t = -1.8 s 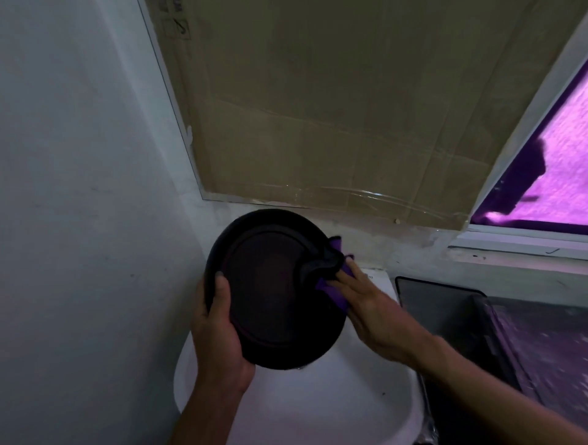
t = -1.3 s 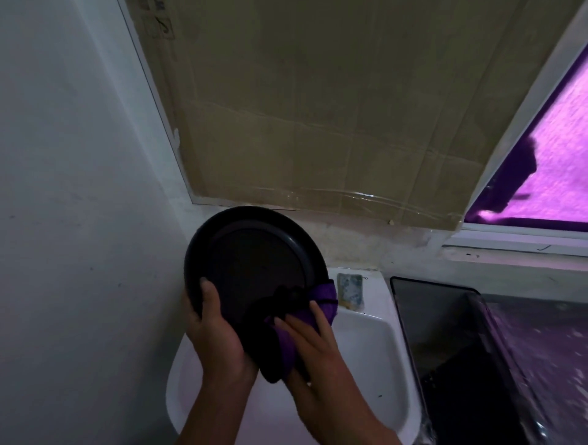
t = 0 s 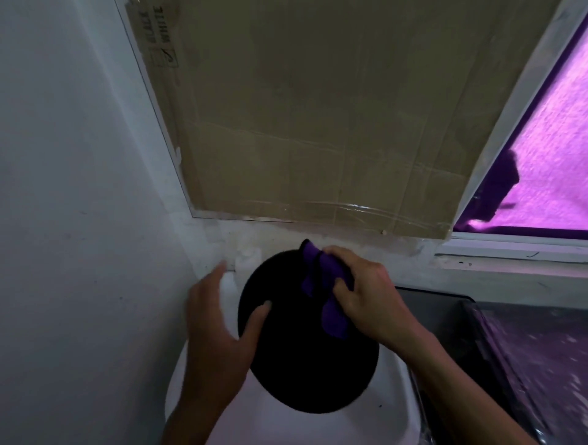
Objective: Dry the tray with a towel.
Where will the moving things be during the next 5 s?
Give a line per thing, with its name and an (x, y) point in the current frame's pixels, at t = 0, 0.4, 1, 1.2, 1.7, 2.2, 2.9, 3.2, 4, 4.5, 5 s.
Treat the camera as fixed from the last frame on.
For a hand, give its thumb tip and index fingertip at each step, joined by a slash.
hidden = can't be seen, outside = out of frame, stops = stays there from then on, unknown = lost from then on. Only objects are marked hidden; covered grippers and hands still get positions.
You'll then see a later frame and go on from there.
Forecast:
round black plastic tray: (308, 331) (304, 364) (314, 335) (309, 325) (328, 337) (330, 340) (308, 352) (307, 367) (308, 313) (290, 333) (310, 319)
purple towel with black trim: (324, 287) (313, 311) (309, 319) (300, 320) (301, 353) (266, 337) (265, 292) (284, 301) (284, 324) (278, 299) (294, 274)
left hand: (268, 300)/(221, 258) (301, 301)/(310, 265) (281, 316)/(291, 290) (277, 328)/(274, 292) (277, 350)/(280, 309) (265, 303)/(254, 302) (271, 269)/(269, 283) (314, 274)/(311, 269) (330, 350)/(328, 307) (320, 287)/(305, 255) (327, 261)/(323, 238)
right hand: (336, 280)/(317, 256) (314, 314)/(295, 279) (367, 328)/(342, 337) (358, 334)/(349, 327) (386, 326)/(362, 321) (393, 338)/(363, 316) (376, 302)/(345, 304) (381, 287)/(337, 300) (383, 286)/(336, 288) (357, 287)/(315, 290) (371, 268)/(332, 272)

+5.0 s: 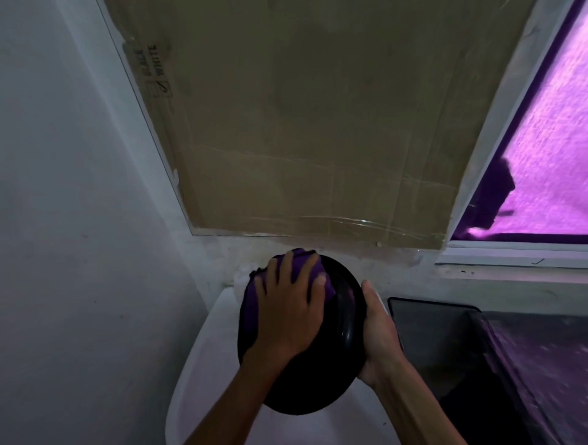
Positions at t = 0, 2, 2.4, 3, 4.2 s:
round black plastic tray: (304, 334) hidden (345, 330) (350, 314) (356, 300)
purple towel with black trim: (287, 289) hidden (306, 291) (317, 260) (359, 301)

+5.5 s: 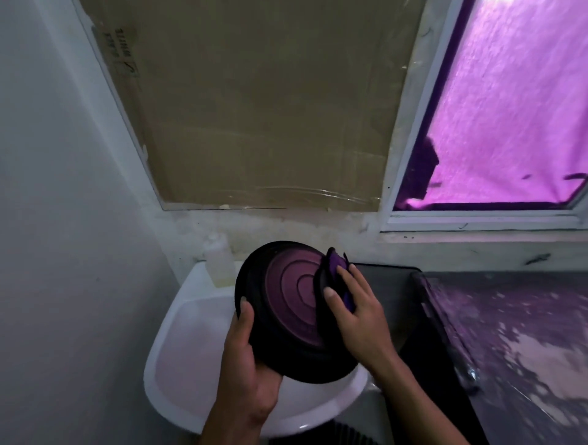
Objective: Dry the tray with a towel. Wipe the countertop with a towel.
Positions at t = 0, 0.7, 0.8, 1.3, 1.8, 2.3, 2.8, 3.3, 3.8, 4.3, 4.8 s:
round black plastic tray: (299, 311) (399, 366) (414, 365) (429, 354) (431, 367) (428, 374) (422, 362) (404, 336) (396, 335) stops
purple towel with black trim: (336, 284) (419, 319) (446, 328) (521, 357) (562, 441) outside outside outside outside outside outside
left hand: (253, 298)/(273, 277) (364, 338)/(389, 325) (377, 340)/(419, 334) (416, 347)/(433, 335) (419, 358)/(436, 349) (417, 363)/(438, 358) (412, 351)/(422, 343) (391, 323)/(382, 309) (384, 328)/(368, 325) (434, 369)/(419, 359) outside
right hand: (327, 288)/(337, 264) (378, 360)/(357, 309) (418, 384)/(391, 326) (550, 389)/(529, 358) (569, 422)/(557, 402) outside/(528, 436) (495, 412)/(493, 370) (468, 354)/(463, 344) (451, 353)/(445, 339) (525, 394)/(518, 383) outside

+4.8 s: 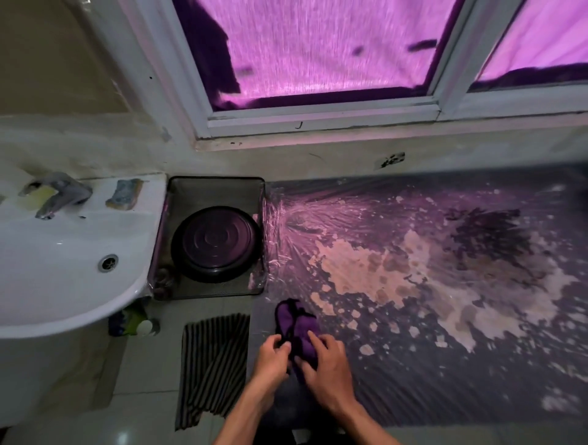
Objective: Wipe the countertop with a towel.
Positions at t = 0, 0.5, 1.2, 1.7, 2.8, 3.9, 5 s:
purple towel with black trim: (300, 335) (336, 342) (515, 309) (587, 255) (482, 214) (450, 204) (505, 253)
left hand: (288, 345)/(284, 337) (322, 332)/(321, 336) (496, 314)/(478, 288) (460, 269)/(451, 259) (429, 262)/(418, 243) (427, 264)/(421, 243) (422, 266)/(422, 243)
right hand: (299, 362)/(309, 332) (364, 323)/(337, 326) (519, 300)/(486, 303) (586, 240)/(586, 242) (487, 200)/(479, 199) (452, 215)/(447, 209) (506, 276)/(501, 256)

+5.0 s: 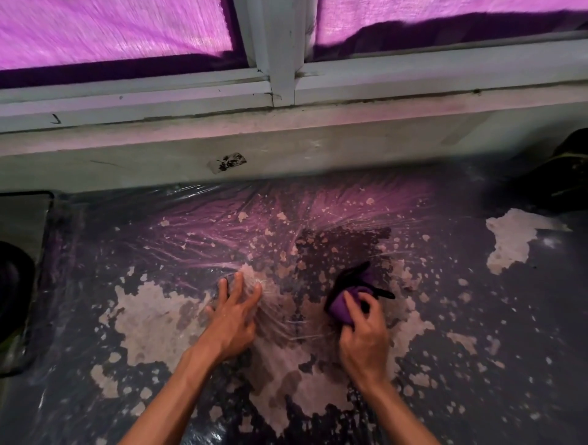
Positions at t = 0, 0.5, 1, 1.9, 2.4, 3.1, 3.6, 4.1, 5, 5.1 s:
purple towel with black trim: (354, 295) (303, 283) (402, 284) (310, 328) (397, 308) (285, 292) (240, 373) outside outside outside
left hand: (249, 316)/(259, 280) (237, 318)/(255, 279) (241, 317)/(257, 278) (231, 313)/(245, 275) (244, 314)/(247, 277) (245, 312)/(247, 276) (178, 379)/(189, 346) outside outside outside
right hand: (349, 327)/(350, 298) (309, 271)/(305, 263) (426, 267)/(404, 260) (317, 344)/(303, 335) (411, 299)/(394, 288) (297, 322)/(286, 304) (220, 417)/(224, 386) outside/(27, 443) outside/(47, 439) (35, 421)/(38, 410)

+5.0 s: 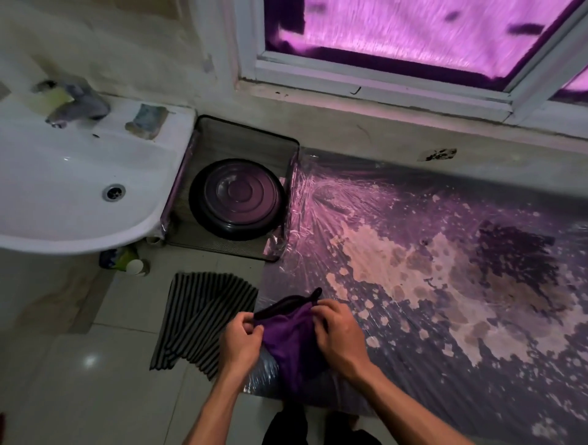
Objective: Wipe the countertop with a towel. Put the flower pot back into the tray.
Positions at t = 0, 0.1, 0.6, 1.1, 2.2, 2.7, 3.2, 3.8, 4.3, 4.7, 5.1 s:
round black plastic tray: (238, 199) (238, 199) (238, 199) (232, 209) (381, 249) (478, 256) (506, 266) (487, 271) (483, 265) stops
purple towel with black trim: (291, 341) (292, 342) (298, 314) (298, 314) (298, 314) (298, 314) (298, 314) (298, 314) hidden hidden hidden
left hand: (260, 325)/(258, 318) (252, 308)/(247, 303) (220, 228)/(204, 216) (197, 233)/(186, 220) (325, 262)/(330, 240) (447, 243)/(454, 254) (484, 250)/(488, 251) (468, 266)/(467, 254) outside/(573, 242) outside outside
right hand: (314, 317)/(310, 310) (313, 291)/(309, 286) (287, 207)/(280, 190) (276, 205)/(270, 203) (459, 267)/(450, 255) (563, 274)/(561, 255) (575, 276)/(574, 260) (541, 290)/(539, 276) outside outside outside

